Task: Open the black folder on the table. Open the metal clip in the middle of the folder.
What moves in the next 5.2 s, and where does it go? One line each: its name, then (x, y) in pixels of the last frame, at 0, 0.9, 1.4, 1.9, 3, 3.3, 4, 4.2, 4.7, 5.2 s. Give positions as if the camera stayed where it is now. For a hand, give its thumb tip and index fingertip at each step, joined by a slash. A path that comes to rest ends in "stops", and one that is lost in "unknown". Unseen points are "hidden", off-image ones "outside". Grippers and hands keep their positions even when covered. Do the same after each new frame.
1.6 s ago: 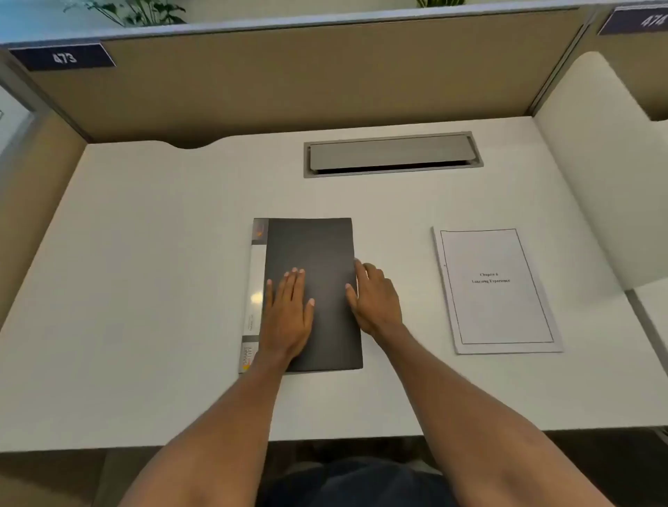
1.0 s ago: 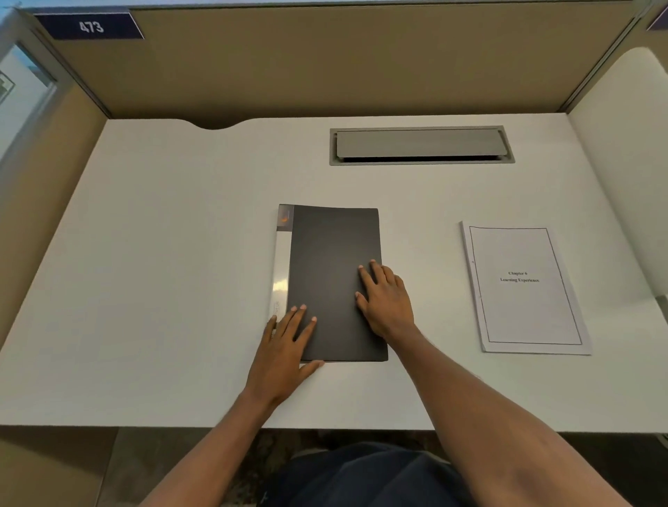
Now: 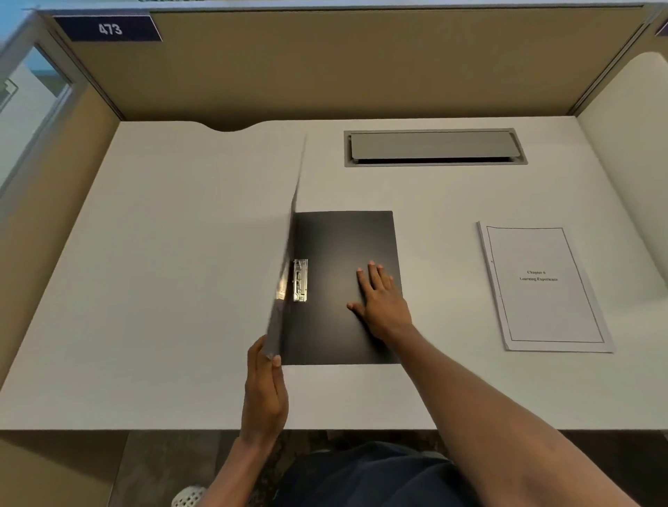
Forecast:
black folder: (324, 285) (284, 287) stops
left hand: (276, 356)/(283, 343) (251, 346)/(228, 321) (312, 313)/(276, 274) (317, 314)/(277, 276) (317, 314)/(278, 276) (318, 314)/(277, 275) (316, 310)/(277, 273) (316, 310)/(277, 273) (315, 309)/(277, 276) (365, 287)/(338, 260)
right hand: (351, 300)/(362, 267) (351, 299)/(363, 267) (348, 299)/(362, 264) (296, 283)/(337, 256) (291, 289)/(333, 256) (296, 273)/(301, 260) (308, 241)/(298, 242) (306, 242)/(299, 244) (306, 241)/(300, 239) (394, 247)/(393, 236)

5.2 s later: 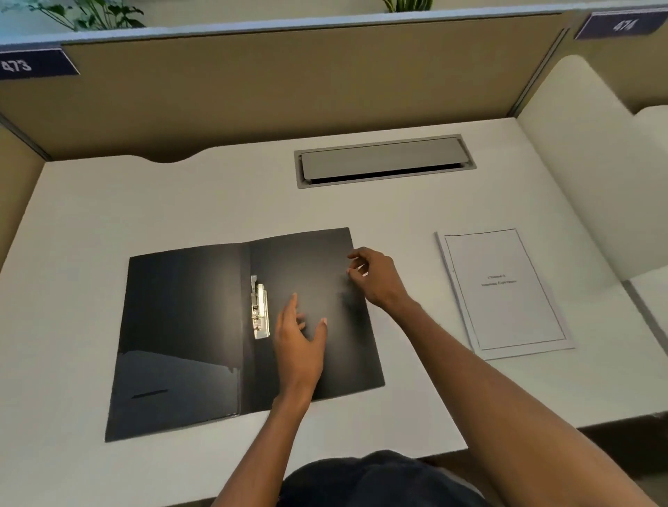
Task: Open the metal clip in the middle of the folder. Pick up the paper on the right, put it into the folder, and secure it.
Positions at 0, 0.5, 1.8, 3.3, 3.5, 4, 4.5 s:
stack of white printed paper: (502, 291) (502, 291) (507, 293) (343, 302) (330, 303) (313, 308) (312, 309)
left hand: (324, 320)/(294, 294) (458, 299)/(430, 276) (464, 294)/(464, 288) (244, 297)/(229, 281) (243, 304)/(230, 288) (245, 311)/(234, 292) (242, 312)/(234, 294)
right hand: (351, 271)/(350, 260) (525, 274)/(537, 262) (538, 288)/(550, 276) (378, 296)/(374, 292) (366, 299)/(362, 294) (346, 302)/(343, 298) (335, 293)/(348, 290)

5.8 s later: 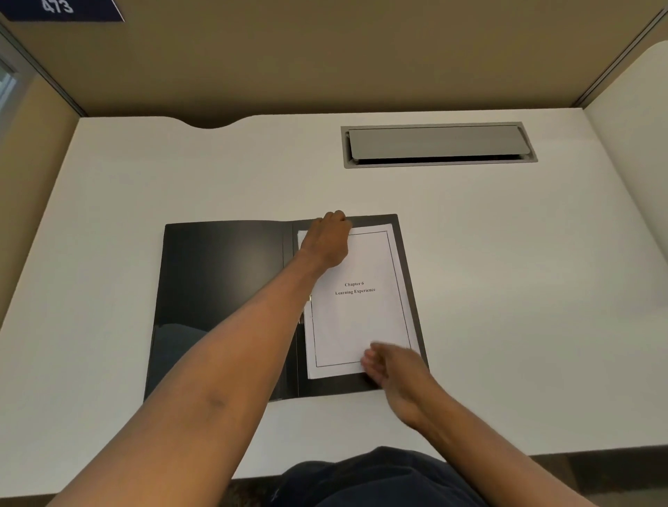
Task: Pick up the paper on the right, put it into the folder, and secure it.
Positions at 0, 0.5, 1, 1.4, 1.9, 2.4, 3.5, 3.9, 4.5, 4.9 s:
metal lever clip: (306, 307) (306, 307) (306, 307) (306, 307) (306, 307) (306, 307) (306, 307) (306, 307) (306, 307) (299, 293)
left hand: (332, 236)/(342, 233) (335, 238)/(348, 228) (294, 240)/(300, 236) (287, 260)/(299, 260) (289, 261)/(294, 262) (298, 249)/(296, 236) (320, 259)/(313, 226) (320, 259)/(313, 227) (286, 243)/(292, 247) (296, 259)/(295, 262)
right hand: (374, 357)/(367, 350) (373, 385)/(368, 377) (398, 315)/(398, 303) (395, 292)/(403, 281) (385, 297)/(402, 271) (379, 302)/(395, 270) (357, 329)/(360, 281) (380, 301)/(405, 271) (368, 307)/(387, 272) (368, 306)/(387, 271)

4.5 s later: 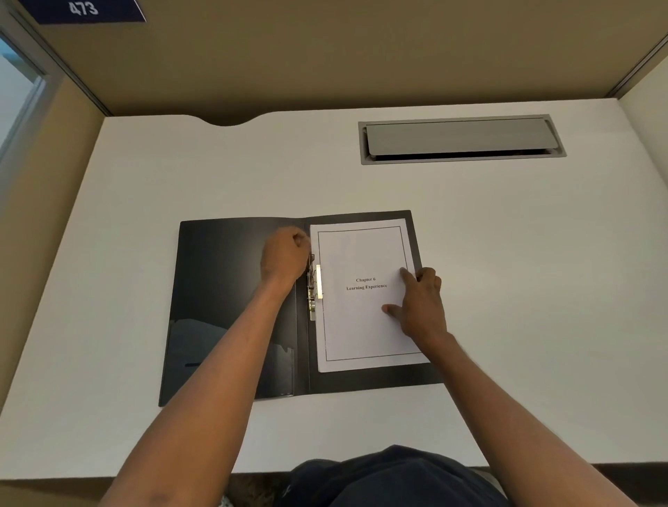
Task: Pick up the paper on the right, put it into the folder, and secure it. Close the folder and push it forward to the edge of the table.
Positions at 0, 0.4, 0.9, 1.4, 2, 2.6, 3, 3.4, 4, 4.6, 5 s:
black folder: (301, 303) (301, 303) (301, 303) (301, 303) (301, 303) (301, 303) (301, 303) (301, 303) (318, 304) (405, 303) (426, 295)
stack of white printed paper: (368, 293) (367, 303) (365, 313) (362, 313) (363, 314) (367, 315) (386, 327) (386, 327) (386, 327) (386, 327) hidden
metal lever clip: (315, 290) (315, 291) (314, 302) (311, 303) (310, 308) (311, 314) (327, 327) (327, 327) (327, 327) (327, 327) hidden
left hand: (302, 241)/(309, 244) (312, 257)/(311, 259) (314, 274)/(312, 281) (312, 307)/(301, 315) (318, 311)/(302, 323) (314, 313)/(303, 320) (294, 304)/(295, 307) (215, 288)/(196, 281) (192, 278)/(190, 281) (353, 196)/(350, 160) (497, 225)/(489, 194)
right hand: (384, 306)/(405, 271) (385, 305)/(404, 270) (385, 304)/(404, 271) (385, 305)/(405, 271) (385, 305)/(404, 272) (384, 305)/(404, 273) (387, 301)/(411, 270) (345, 349)/(357, 307) (364, 354)/(373, 316) (401, 355)/(410, 316) (507, 295)/(481, 289)

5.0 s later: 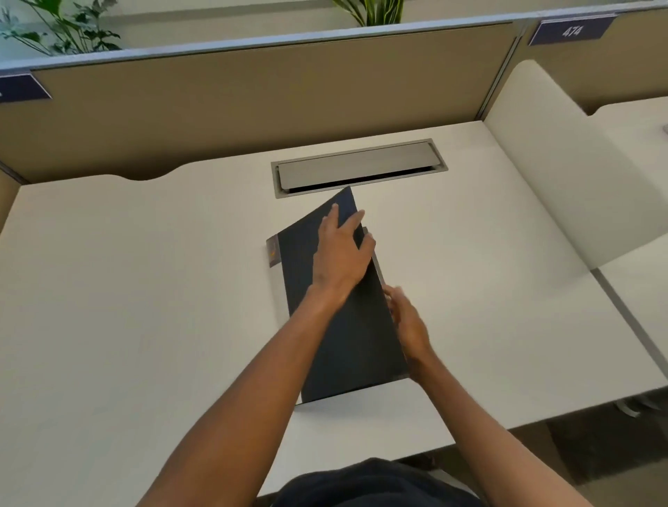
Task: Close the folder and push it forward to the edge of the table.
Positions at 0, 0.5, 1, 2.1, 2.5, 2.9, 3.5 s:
black folder: (336, 305) (342, 307) (336, 311) (337, 313) (302, 305) (235, 261) (220, 216)
left hand: (370, 234)/(362, 209) (339, 288)/(327, 261) (340, 306)/(328, 278) (288, 301)/(276, 292) (253, 296)/(239, 288) (192, 258)/(183, 251) (186, 209)/(174, 208)
right hand: (383, 290)/(363, 290) (365, 309)/(381, 274) (356, 327)/(361, 294) (361, 319)/(379, 281) (330, 301)/(349, 269) (259, 257)/(276, 231) (244, 215)/(258, 198)

